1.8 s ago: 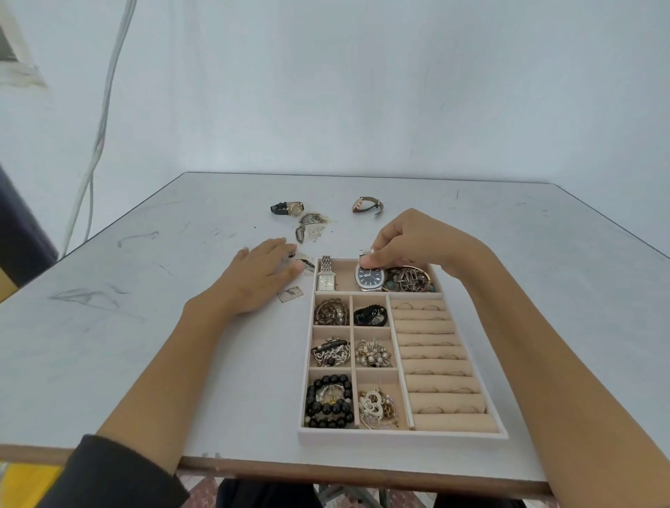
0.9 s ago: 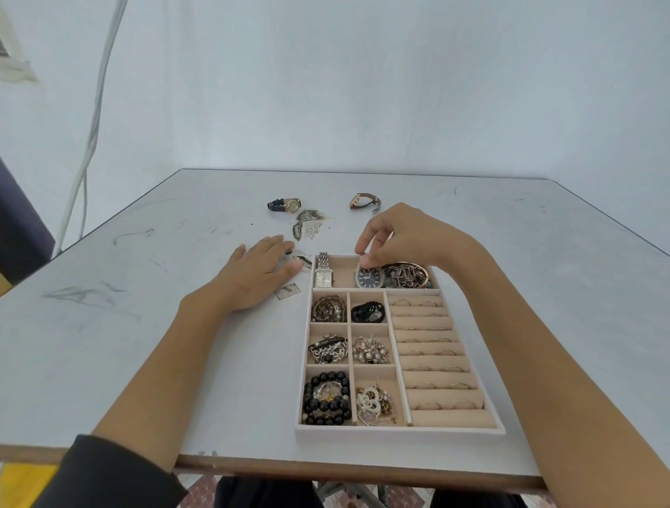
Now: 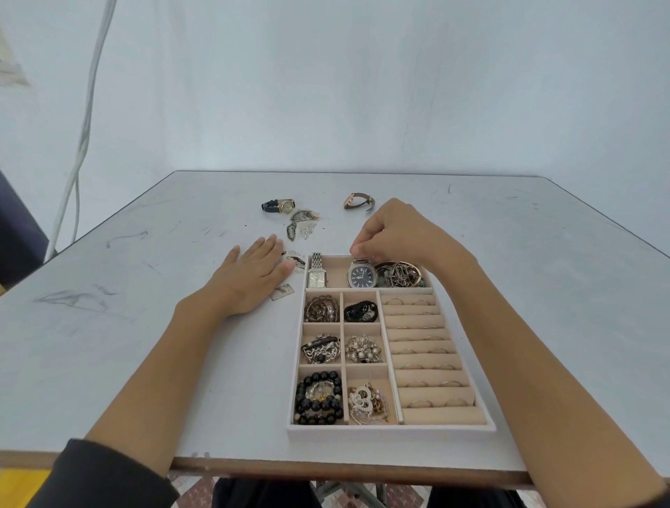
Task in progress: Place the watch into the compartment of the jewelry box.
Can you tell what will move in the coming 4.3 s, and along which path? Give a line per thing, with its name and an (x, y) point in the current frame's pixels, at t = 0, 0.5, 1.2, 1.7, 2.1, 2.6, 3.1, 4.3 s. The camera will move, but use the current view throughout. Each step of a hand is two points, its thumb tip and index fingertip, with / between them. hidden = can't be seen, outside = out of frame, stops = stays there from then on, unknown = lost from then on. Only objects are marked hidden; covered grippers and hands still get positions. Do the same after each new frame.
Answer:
gold watch with black strap: (282, 206) (282, 206) (282, 206) (282, 206) (284, 202) (290, 201) (299, 217) (301, 219)
rose gold watch with brown strap: (357, 201) (357, 201) (357, 201) (357, 201) (348, 199) (349, 201) (341, 209) (335, 269)
left hand: (287, 262)/(281, 239) (286, 262)/(280, 239) (287, 262)/(280, 239) (276, 229)/(279, 224) (290, 201)/(267, 195) (291, 200)/(280, 210) (306, 196)/(310, 192) (296, 198)/(292, 195)
right hand: (355, 252)/(354, 251) (353, 252)/(353, 251) (348, 239)/(356, 245) (368, 210)/(379, 210) (351, 190)/(368, 198) (345, 207)/(352, 197) (344, 205)/(346, 190) (329, 258)/(334, 245)

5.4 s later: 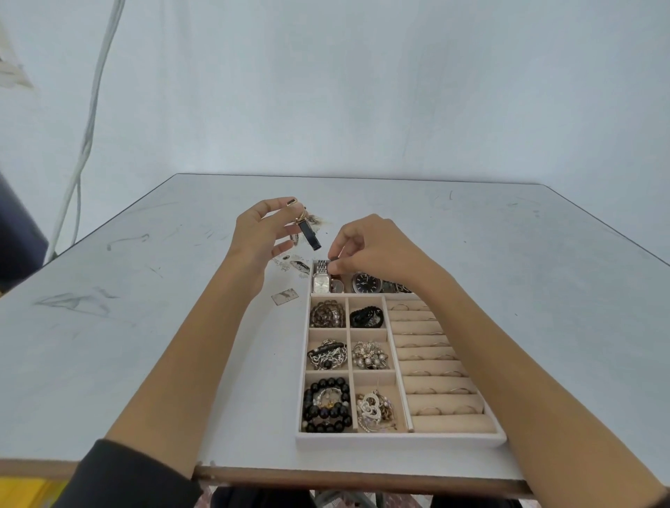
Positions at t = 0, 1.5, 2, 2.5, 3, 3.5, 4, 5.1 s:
gold watch with black strap: (306, 228) (310, 230) (317, 219) (342, 237) (348, 258) (347, 273) stops
left hand: (301, 205)/(297, 202) (307, 207)/(304, 206) (315, 210)/(311, 210) (340, 237)/(332, 232) (302, 254)/(299, 239) stops
right hand: (328, 267)/(332, 260) (327, 270)/(333, 257) (327, 220)/(334, 235) (342, 217)/(346, 222) (336, 243)/(347, 226) (335, 260)/(345, 249) (336, 247)/(344, 248) (337, 248)/(341, 253)

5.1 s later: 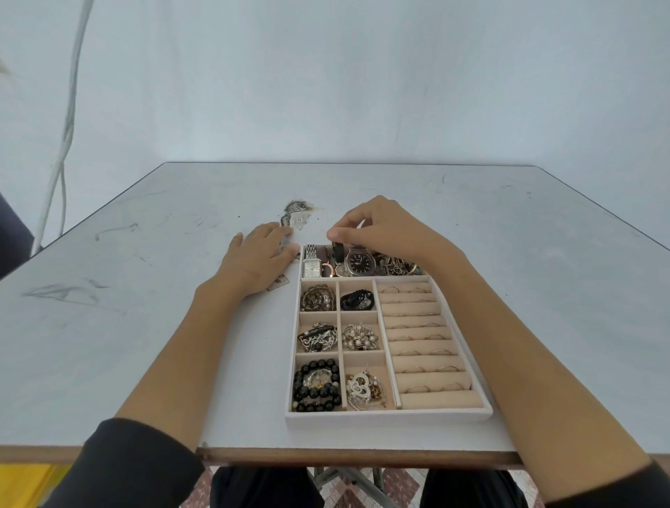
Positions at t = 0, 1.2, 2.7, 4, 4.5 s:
left hand: (293, 242)/(290, 225) (298, 244)/(295, 229) (297, 244)/(294, 228) (316, 240)/(312, 236) (324, 267)/(317, 248)
right hand: (327, 232)/(332, 238) (357, 240)/(353, 241) (334, 245)/(337, 245) (318, 256)/(320, 250) (324, 251)/(324, 243)

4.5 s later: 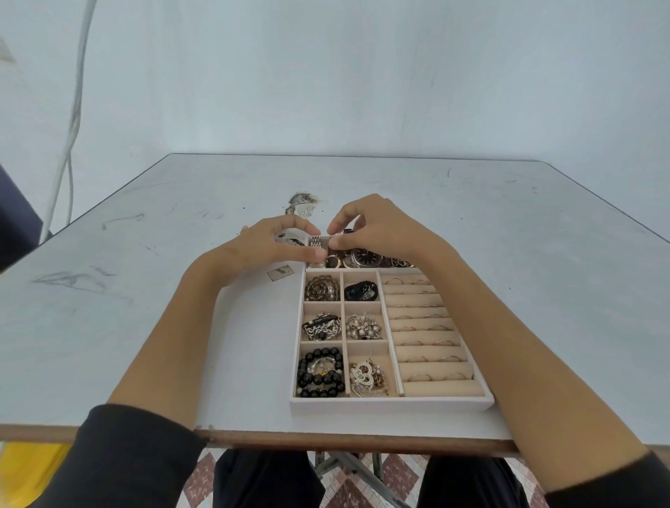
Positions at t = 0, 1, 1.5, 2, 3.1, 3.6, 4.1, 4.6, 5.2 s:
left hand: (329, 258)/(322, 239) (329, 255)/(328, 238) (345, 237)/(341, 227) (355, 239)/(353, 227) (350, 238)/(352, 228) (344, 234)/(349, 221) (347, 237)/(353, 224) (324, 212)/(330, 202) (338, 205)/(345, 231)
right hand: (329, 243)/(328, 234) (345, 229)/(345, 223) (345, 233)/(350, 231) (357, 244)/(361, 237) (359, 243)/(361, 234) (367, 240)/(364, 235) (358, 242)/(360, 231) (371, 209)/(375, 211) (368, 216)/(372, 248)

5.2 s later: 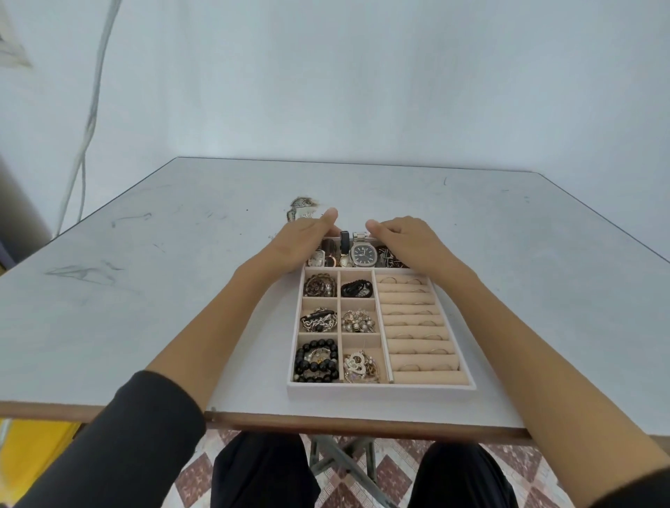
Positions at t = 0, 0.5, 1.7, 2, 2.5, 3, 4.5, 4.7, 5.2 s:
small silver earring: hidden hidden (323, 234) (314, 224) (324, 240) (368, 343) hidden hidden hidden
left hand: (337, 207)/(343, 233) (333, 218)/(333, 241) (315, 226)/(318, 227) (311, 215)/(315, 213) (321, 225)/(332, 227) (368, 321)/(380, 323) (352, 205)/(356, 239) (335, 203)/(342, 240) (360, 236)/(365, 232)
right hand: (366, 219)/(368, 249) (374, 233)/(365, 235) (357, 239)/(347, 236) (372, 225)/(369, 228) (404, 240)/(388, 235) (405, 244)/(389, 235) (420, 248)/(390, 244) (419, 248)/(390, 243) (415, 233)/(411, 224)

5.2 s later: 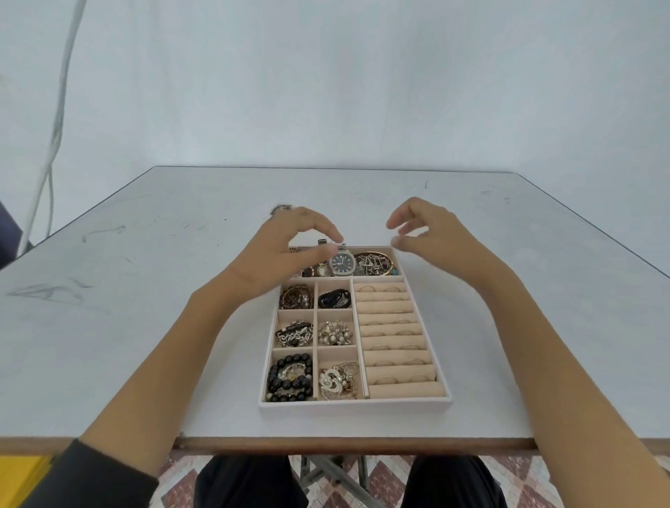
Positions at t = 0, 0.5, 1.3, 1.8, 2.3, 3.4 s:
jewelry box with beige compartments: (352, 325) (352, 325) (351, 327) (350, 320) (355, 265) (352, 216)
left hand: (337, 245)/(341, 240) (376, 292)/(369, 292) (298, 275)/(279, 239) (296, 266)/(283, 237) (304, 219)/(298, 205) (316, 177)/(314, 172)
right hand: (393, 239)/(389, 230) (386, 297)/(392, 294) (388, 279)/(401, 248) (386, 268)/(393, 236) (381, 207)/(383, 208) (374, 170)/(375, 177)

